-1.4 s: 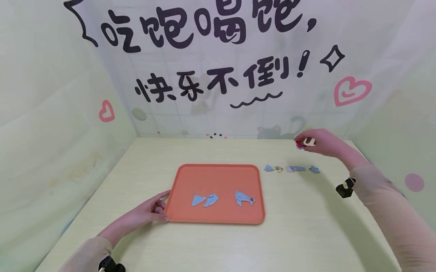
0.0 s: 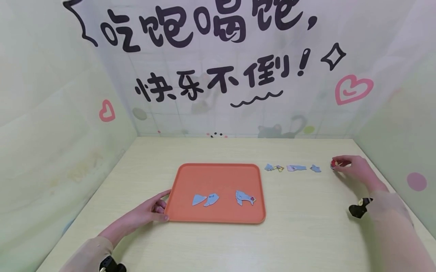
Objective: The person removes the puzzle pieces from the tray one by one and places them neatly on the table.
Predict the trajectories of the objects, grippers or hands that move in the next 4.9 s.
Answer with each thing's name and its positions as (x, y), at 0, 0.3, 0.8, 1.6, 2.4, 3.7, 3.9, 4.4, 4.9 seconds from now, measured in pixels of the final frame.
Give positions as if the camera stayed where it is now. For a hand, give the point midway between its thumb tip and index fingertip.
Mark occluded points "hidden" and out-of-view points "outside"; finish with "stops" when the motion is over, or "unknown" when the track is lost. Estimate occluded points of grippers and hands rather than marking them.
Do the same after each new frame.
right hand: (324, 163) (324, 166) (324, 166) (321, 168) (320, 169) (291, 153) (278, 152) (248, 156) (231, 176)

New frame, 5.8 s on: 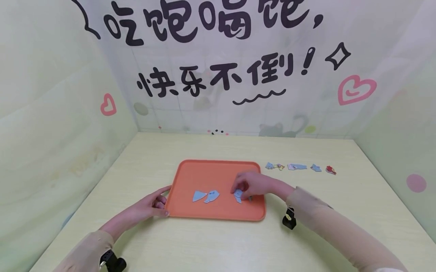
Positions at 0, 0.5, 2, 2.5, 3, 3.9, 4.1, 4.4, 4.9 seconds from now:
blue puzzle piece with a pink spot: (243, 194) (226, 193) (225, 192) (225, 192) (226, 192) (245, 178) (250, 176) (259, 173) (271, 173)
long narrow blue puzzle piece: (238, 199) (224, 199) stops
right hand: (229, 195) (216, 194) (222, 190) (224, 190) (224, 189) (244, 178) (250, 177) (258, 175) (269, 174)

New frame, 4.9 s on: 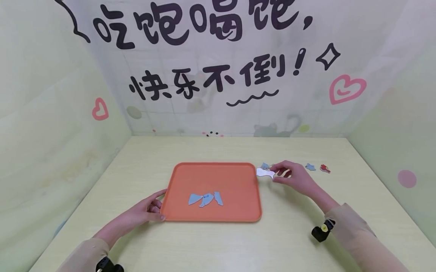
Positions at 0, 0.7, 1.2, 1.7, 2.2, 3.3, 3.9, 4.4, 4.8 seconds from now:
blue puzzle piece with a pink spot: (266, 173) (273, 182) (273, 186) (273, 185) (271, 185) stops
right hand: (264, 174) (272, 183) (271, 186) (270, 186) (270, 186) (268, 186) (269, 186) (267, 183) (254, 169)

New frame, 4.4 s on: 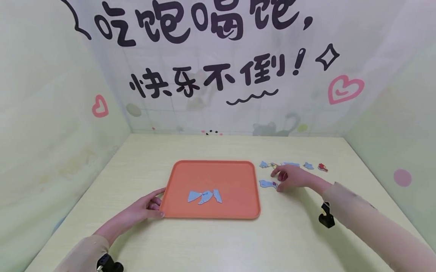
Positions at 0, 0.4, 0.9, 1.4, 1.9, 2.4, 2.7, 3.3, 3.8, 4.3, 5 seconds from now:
long narrow blue puzzle piece: (217, 196) (217, 196) (217, 196) (217, 196) (217, 196) (217, 196) (218, 196) (216, 195) (217, 195) (215, 195) (213, 187)
right hand: (266, 181) (253, 167) (225, 169) (209, 181) (207, 192) (209, 191) (210, 191) (211, 190) (212, 189) (211, 189) (211, 183)

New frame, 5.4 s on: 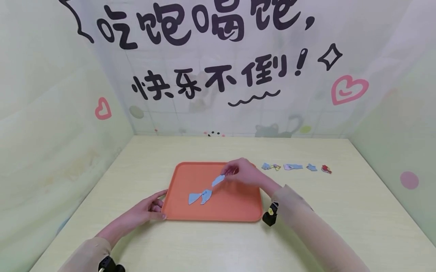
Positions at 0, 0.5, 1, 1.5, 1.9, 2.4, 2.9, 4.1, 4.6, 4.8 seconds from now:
long narrow blue puzzle piece: (218, 181) (230, 173) (248, 168) (268, 166) (283, 167) (293, 174) (293, 183) (292, 187) stops
right hand: (216, 177) (228, 170) (246, 167) (265, 165) (281, 167) (290, 174) (290, 181) (288, 187) stops

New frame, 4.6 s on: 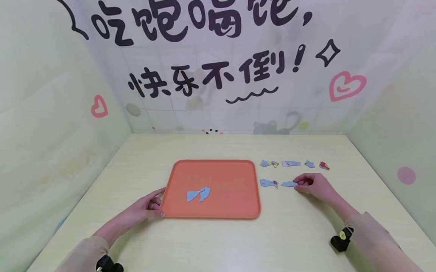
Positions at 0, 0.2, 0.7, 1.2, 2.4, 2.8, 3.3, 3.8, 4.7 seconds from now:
right hand: (286, 184) (286, 184) (286, 184) (286, 185) (285, 181) (275, 160) (249, 150) (218, 153) (195, 182)

